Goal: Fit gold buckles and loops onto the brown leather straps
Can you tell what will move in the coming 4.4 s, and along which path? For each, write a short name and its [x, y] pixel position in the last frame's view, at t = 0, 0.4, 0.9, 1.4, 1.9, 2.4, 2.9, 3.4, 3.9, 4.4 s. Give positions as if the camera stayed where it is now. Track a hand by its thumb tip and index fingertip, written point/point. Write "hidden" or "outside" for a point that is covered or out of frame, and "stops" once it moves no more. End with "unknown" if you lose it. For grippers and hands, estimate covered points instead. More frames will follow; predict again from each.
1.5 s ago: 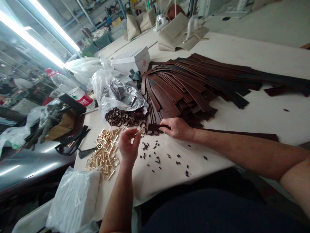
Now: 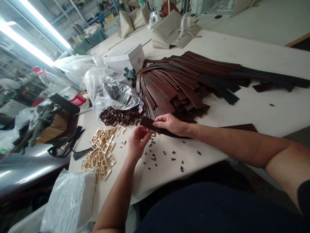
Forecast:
brown leather strap: [186, 137] [186, 139] [187, 139] [205, 131] [203, 130] [195, 128] [191, 131] [185, 130] [183, 128] [183, 128]
gold buckle: [152, 133] [154, 134] [150, 133] [138, 128] [141, 128] [149, 128] [148, 126] [145, 128] [147, 129] [147, 130]
left hand: [152, 134]/[147, 130] [153, 133]/[152, 134] [148, 133]/[147, 134] [136, 127]/[133, 129] [139, 126]/[138, 129] [146, 130]/[145, 132] [146, 128]/[144, 131] [143, 128]/[132, 119] [147, 129]/[146, 127] [142, 128]/[143, 128]
right hand: [151, 125]/[154, 127] [150, 126]/[154, 128] [152, 121]/[155, 125] [154, 137]/[156, 139] [155, 128]/[156, 130] [155, 130]/[154, 130] [154, 130]/[152, 131] [151, 129]/[149, 130] stops

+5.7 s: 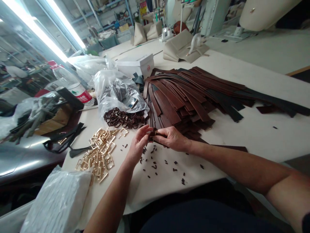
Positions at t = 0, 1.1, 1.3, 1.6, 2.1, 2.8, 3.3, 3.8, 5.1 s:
brown leather strap: [194, 140] [189, 121] [175, 117] [169, 111] [168, 111] [142, 111] [136, 113] [124, 117] [143, 111]
gold buckle: [153, 134] [170, 157] [162, 145] [152, 138] [155, 140] [157, 155] [154, 155] [155, 148] [158, 141]
small brown leather loop: hidden hidden hidden [164, 118] [163, 117] [147, 130] [143, 129] [140, 132] [146, 122]
left hand: [149, 135]/[150, 129] [168, 162]/[165, 163] [162, 150]/[161, 151] [153, 141]/[154, 140] [156, 144]/[156, 143] [152, 155]/[159, 138] [150, 144]/[158, 135] unknown
right hand: [153, 138]/[157, 142] [165, 142]/[173, 139] [154, 124]/[161, 124] [161, 136]/[170, 140] [153, 146]/[150, 140] [155, 151]/[156, 153] [154, 146]/[150, 149] [151, 144]/[149, 142] [152, 135]/[157, 138]

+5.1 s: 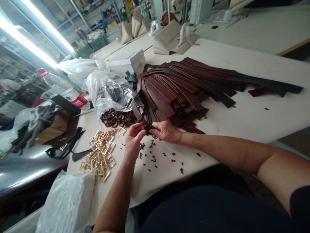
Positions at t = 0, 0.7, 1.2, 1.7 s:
brown leather strap: [136, 109] [139, 109] [131, 115] [121, 118]
small brown leather loop: [140, 118] [142, 117] [138, 124] [148, 130]
left hand: [145, 131]/[142, 126] [150, 134]/[149, 131] [131, 123]/[137, 125] [145, 131]/[143, 128]
right hand: [149, 131]/[153, 133] [148, 137]/[151, 135] [150, 134]/[155, 136] [151, 131]/[156, 134]

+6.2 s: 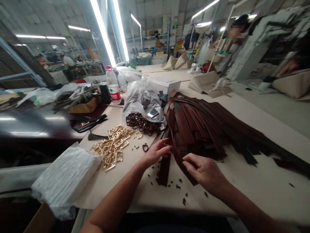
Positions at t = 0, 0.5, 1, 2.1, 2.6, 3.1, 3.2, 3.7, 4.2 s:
brown leather strap: [165, 162] [169, 158] [160, 157] [154, 153] [158, 168] [192, 147] [193, 148] [213, 156] [218, 162]
brown leather strap with dark patch: [178, 157] [171, 177] [172, 174] [216, 133] [225, 134] stops
left hand: [170, 145]/[169, 139] [170, 144]/[169, 136] [166, 142]/[166, 137] [158, 137]/[160, 131] [160, 139]/[167, 139] [167, 148]/[170, 152] [170, 149]/[169, 152] [168, 147]/[166, 148] [172, 149]/[170, 148]
right hand: [185, 162]/[184, 165] [177, 184]/[178, 188] [176, 164]/[175, 157] [221, 116]/[224, 111] [157, 168]/[150, 167] [211, 143]/[200, 139] [211, 148]/[200, 143] [172, 152]/[174, 142] [175, 150]/[177, 151]

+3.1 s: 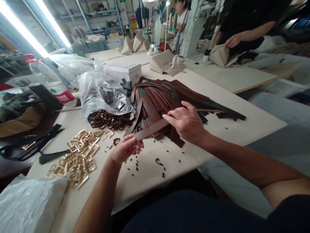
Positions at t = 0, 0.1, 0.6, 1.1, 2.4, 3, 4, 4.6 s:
brown leather strap: [157, 126] [159, 127] [176, 128] [181, 131] [185, 133] [186, 133] [186, 133] [182, 131]
small dark leather loop: [117, 142] [117, 142] [117, 142] [117, 142] [117, 142] [118, 134] [138, 130] [145, 138]
left hand: [135, 136]/[141, 138] [139, 136]/[140, 139] [138, 134]/[137, 136] [142, 135]/[142, 135] outside [119, 136]/[117, 138] [140, 134]/[136, 130] [143, 137]/[143, 135]
right hand: [171, 117]/[162, 117] [172, 122]/[164, 121] [143, 137]/[143, 128] [146, 135]/[148, 135] [149, 133]/[150, 133] [148, 134]/[149, 133] [147, 134]/[150, 135] [146, 138]/[150, 138]

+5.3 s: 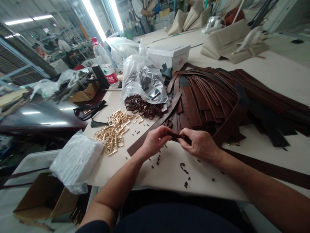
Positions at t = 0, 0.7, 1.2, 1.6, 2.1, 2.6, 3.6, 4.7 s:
brown leather strap: [237, 157] [252, 167] [244, 163] [243, 161] [244, 162] [247, 163] [247, 165] [238, 160]
gold buckle: [139, 120] [139, 120] [139, 120] [139, 118] [139, 118] [139, 118] [137, 129] [172, 123]
left hand: [171, 137]/[170, 133] [168, 130]/[168, 129] [137, 122]/[136, 121] [139, 120]/[138, 117] [139, 121]/[138, 117] [140, 121]/[137, 116] [142, 126]/[138, 125] [168, 117]/[169, 118]
right hand: [180, 138]/[181, 138] [185, 128]/[190, 133] [181, 131]/[185, 135] [180, 132]/[185, 136] [180, 132]/[184, 136] [180, 132]/[184, 136] [180, 134]/[182, 136] [180, 132]/[180, 132]

